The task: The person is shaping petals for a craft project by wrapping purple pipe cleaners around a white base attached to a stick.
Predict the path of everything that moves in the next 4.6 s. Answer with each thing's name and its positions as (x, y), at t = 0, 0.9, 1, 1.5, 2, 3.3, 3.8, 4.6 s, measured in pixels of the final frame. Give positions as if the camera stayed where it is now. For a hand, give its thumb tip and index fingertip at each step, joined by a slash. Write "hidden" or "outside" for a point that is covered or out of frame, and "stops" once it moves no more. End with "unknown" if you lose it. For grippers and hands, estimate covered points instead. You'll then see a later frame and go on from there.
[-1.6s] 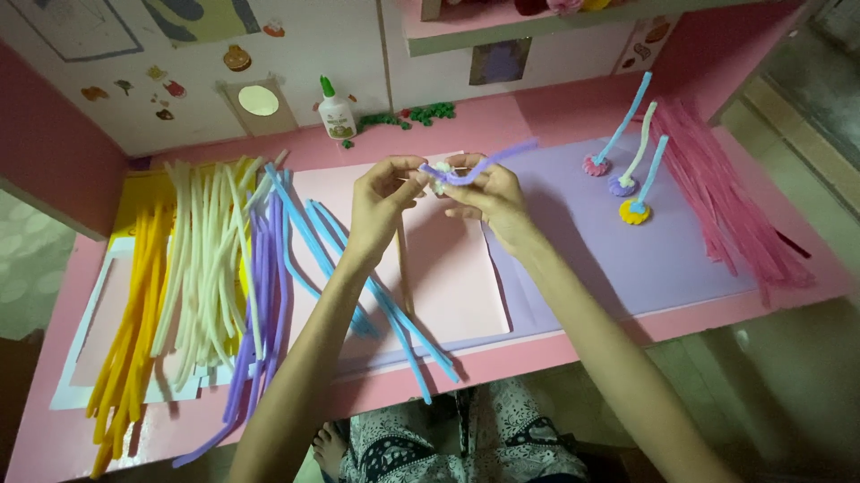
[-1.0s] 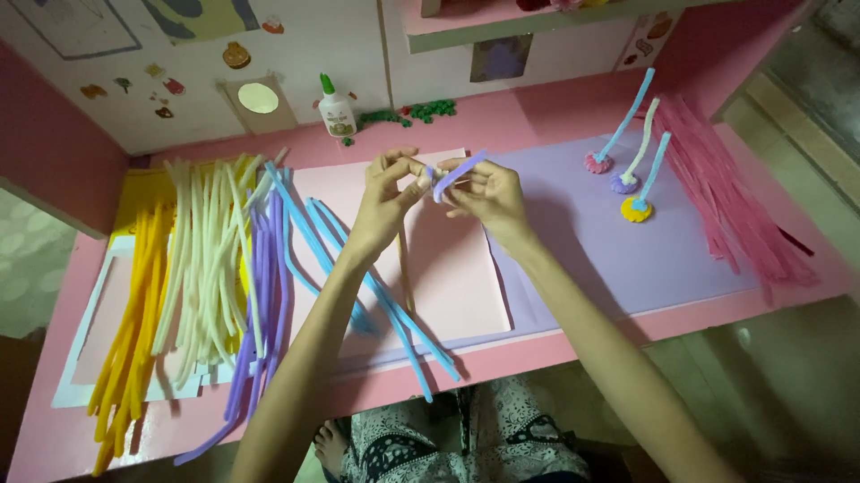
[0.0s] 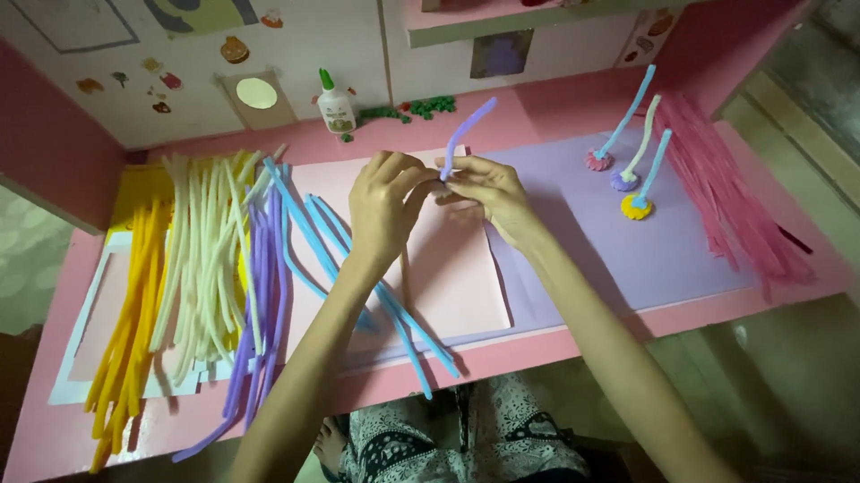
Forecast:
right hand: (448, 185)/(437, 164) (457, 184)/(443, 179) (456, 187)/(441, 182) (446, 182)/(445, 167) (450, 175)/(450, 173) (445, 180)/(449, 154) (454, 177)/(452, 166) (439, 194)/(437, 163)

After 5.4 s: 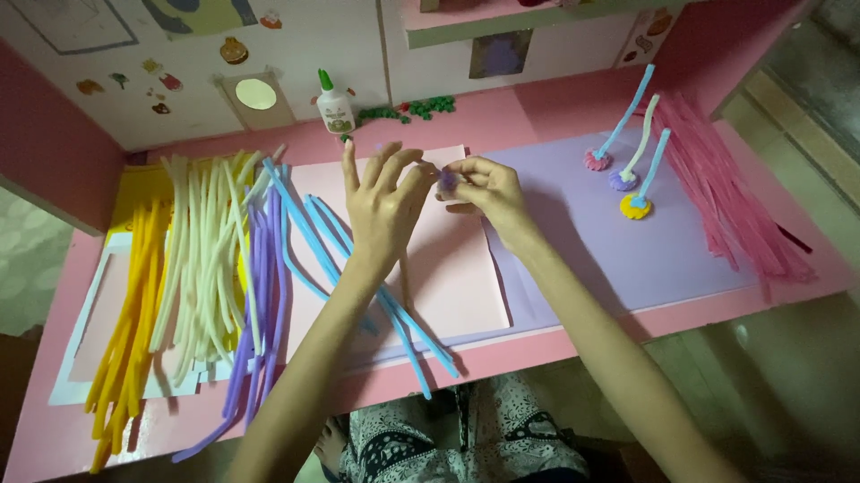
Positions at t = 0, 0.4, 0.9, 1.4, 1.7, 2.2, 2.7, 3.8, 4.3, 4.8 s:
white pipe-cleaner flower with purple stem: (445, 178) (442, 183) (440, 186) (429, 181) (426, 192) (434, 192) (449, 174) (443, 200) (446, 184) (441, 199)
left hand: (431, 168)/(430, 169) (425, 167)/(422, 162) (432, 174)/(426, 168) (423, 180)/(420, 181) (429, 181)/(427, 182) (430, 191)/(435, 179) (423, 183)/(437, 176) (432, 201)/(430, 199) (422, 174)/(429, 196) (431, 204)/(434, 205)
right hand: (445, 185)/(444, 170) (453, 183)/(442, 173) (454, 185)/(441, 178) (436, 188)/(435, 171) (427, 192)/(429, 182) (439, 185)/(432, 178) (445, 178)/(445, 165) (435, 187)/(435, 190) (440, 176)/(442, 170) (430, 189)/(439, 190)

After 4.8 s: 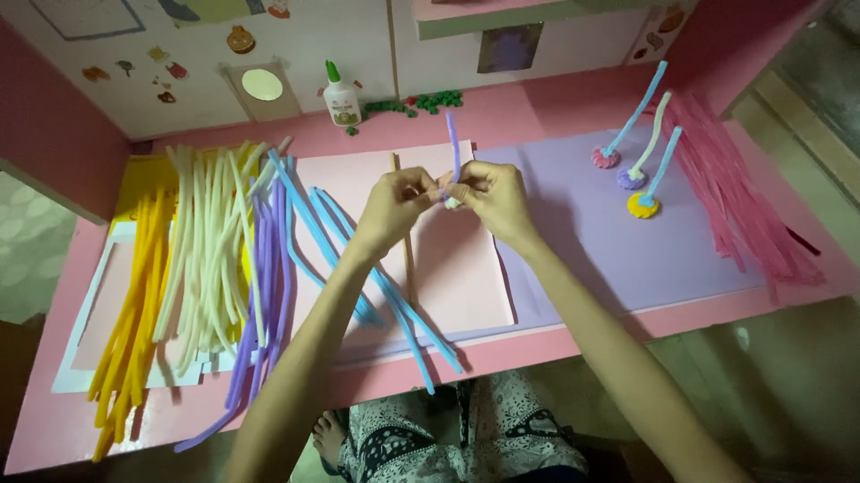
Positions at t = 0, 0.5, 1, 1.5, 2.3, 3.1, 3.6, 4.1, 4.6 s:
white pipe-cleaner flower with purple stem: (447, 192) (458, 184) (460, 188) (446, 181) (441, 177) (440, 175) (453, 162) (454, 176) (453, 186)
left hand: (438, 198)/(441, 198) (450, 172)/(446, 165) (453, 192)/(459, 177) (437, 178)/(439, 179) (430, 179)/(438, 183) (433, 173)/(431, 196) (424, 153)/(433, 152) (447, 179)/(451, 162) (445, 191)/(444, 179)
right hand: (437, 182)/(446, 184) (456, 163)/(448, 171) (466, 161)/(450, 181) (457, 189)/(445, 165) (447, 183)/(448, 151) (445, 187)/(450, 155) (466, 157)/(449, 152) (457, 165)/(439, 173) (450, 179)/(451, 179)

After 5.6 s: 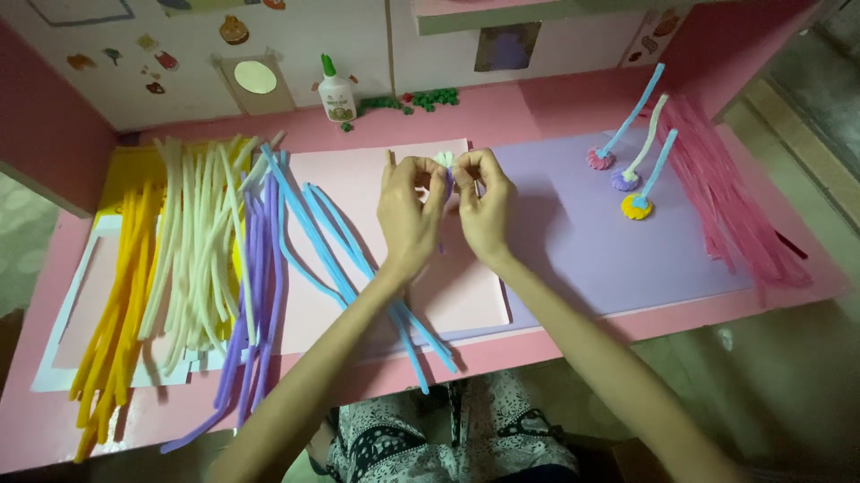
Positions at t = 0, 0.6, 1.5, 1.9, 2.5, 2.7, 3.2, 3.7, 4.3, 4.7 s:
white pipe-cleaner flower with purple stem: (446, 176) (441, 177) (445, 175) (441, 183) (437, 192) (440, 195) (437, 201) (432, 217) (440, 179) (447, 171)
left hand: (446, 167)/(440, 175) (440, 168)/(446, 162) (439, 170)/(437, 146) (442, 187)/(443, 175) (440, 180)/(429, 167) (436, 175)/(431, 164) (427, 163)/(418, 159) (414, 153)/(404, 162) (451, 195)/(441, 175) (442, 176)/(444, 158)
right hand: (456, 164)/(458, 173) (450, 164)/(454, 161) (456, 164)/(446, 170) (451, 167)/(447, 179) (440, 190)/(434, 189) (442, 188)/(436, 191) (435, 197)/(433, 198) (429, 217)/(418, 217) (445, 176)/(450, 163) (454, 168)/(461, 164)

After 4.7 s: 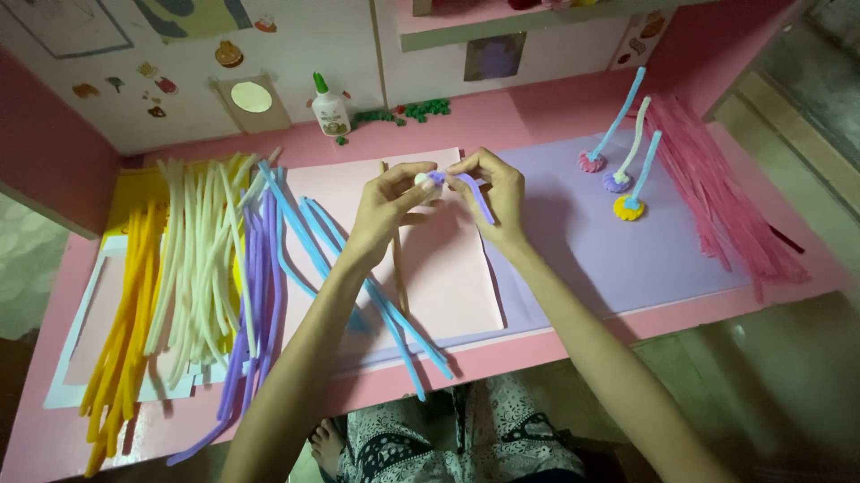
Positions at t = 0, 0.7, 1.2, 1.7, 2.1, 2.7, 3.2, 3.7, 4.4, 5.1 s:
white pipe-cleaner flower with purple stem: (438, 178) (437, 183) (444, 181) (452, 179) (439, 182) (450, 187) (448, 195) (459, 217) (439, 188) (435, 189)
left hand: (433, 183)/(435, 166) (420, 178)/(432, 181) (434, 192)/(441, 191) (442, 190)/(442, 176) (438, 206)/(437, 183) (444, 208)/(451, 179) (451, 196)/(448, 192) (459, 224)/(467, 211) (445, 198)/(448, 184) (441, 198)/(447, 188)
right hand: (446, 175)/(452, 171) (439, 179)/(439, 172) (447, 171)/(444, 166) (456, 161)/(446, 173) (456, 167)/(451, 167) (477, 146)/(456, 170) (464, 153)/(454, 166) (453, 162)/(448, 176) (439, 185)/(438, 177) (439, 188)/(436, 186)

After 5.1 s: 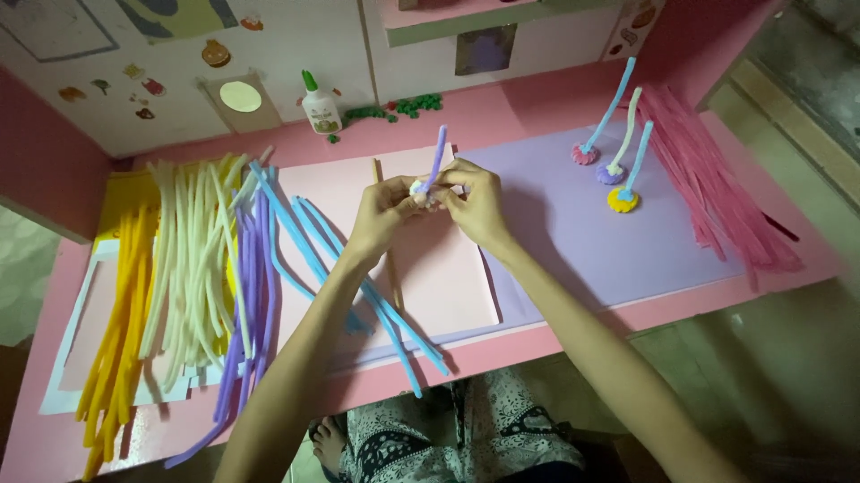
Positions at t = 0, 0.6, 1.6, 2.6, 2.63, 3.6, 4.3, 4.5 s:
white pipe-cleaner flower with purple stem: (425, 186) (424, 175) (429, 177) (429, 208) (430, 209) (446, 213) (428, 230) (463, 222)
left hand: (431, 195)/(436, 185) (420, 184)/(423, 161) (424, 187)/(422, 178) (420, 189)/(419, 187) (420, 189)/(419, 188) (405, 177)/(408, 187) (403, 169)/(405, 158) (443, 173)/(442, 148)
right hand: (429, 185)/(425, 183) (439, 197)/(431, 160) (421, 188)/(423, 163) (424, 202)/(424, 211) (425, 202)/(425, 210) (422, 197)/(433, 217) (421, 252)/(417, 235) (450, 244)/(452, 225)

